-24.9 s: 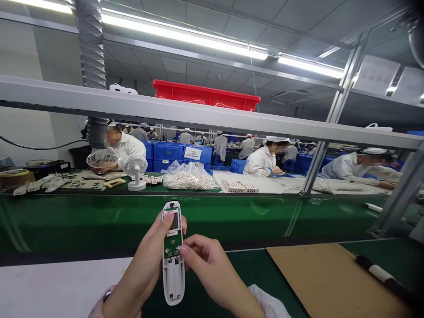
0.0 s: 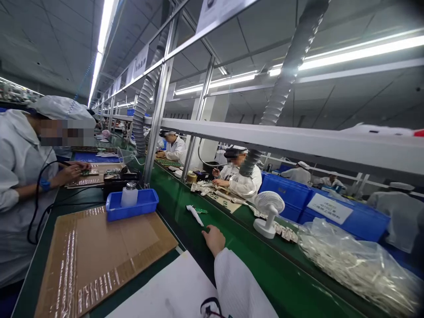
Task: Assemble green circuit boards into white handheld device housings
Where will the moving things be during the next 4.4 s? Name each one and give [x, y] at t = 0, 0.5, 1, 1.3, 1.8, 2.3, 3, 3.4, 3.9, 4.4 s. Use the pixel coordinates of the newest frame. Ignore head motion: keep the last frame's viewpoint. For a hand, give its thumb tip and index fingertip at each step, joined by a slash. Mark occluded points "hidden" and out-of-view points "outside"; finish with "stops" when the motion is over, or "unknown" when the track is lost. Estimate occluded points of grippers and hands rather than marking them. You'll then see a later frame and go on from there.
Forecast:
white housing with wired circuit board: [195, 216] [204, 217] [187, 285] stops
right hand: [204, 231]/[208, 228] [210, 225]/[212, 229] outside unknown

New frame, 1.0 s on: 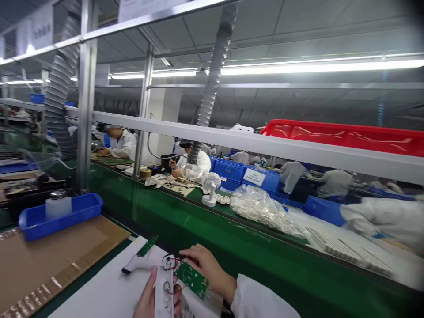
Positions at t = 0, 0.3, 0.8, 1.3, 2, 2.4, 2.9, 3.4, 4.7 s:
open white device housing: [165, 288] [237, 290] [334, 306] [316, 317] outside [320, 301] [311, 288] [317, 295] outside
green circuit board with display: [192, 278] [268, 294] outside outside outside outside outside outside outside
left hand: [167, 264]/[177, 276] [238, 253]/[251, 281] [355, 288]/[299, 250] [309, 268]/[300, 260] [356, 316]/[283, 242] [343, 308]/[285, 242] [324, 283]/[283, 237] [337, 285]/[293, 241] [331, 291]/[309, 256]
right hand: [181, 262]/[178, 260] [262, 292]/[243, 264] outside/[362, 279] outside/[354, 299] outside/[345, 283] outside/[352, 286] [361, 315]/[340, 282] outside/[354, 310] outside

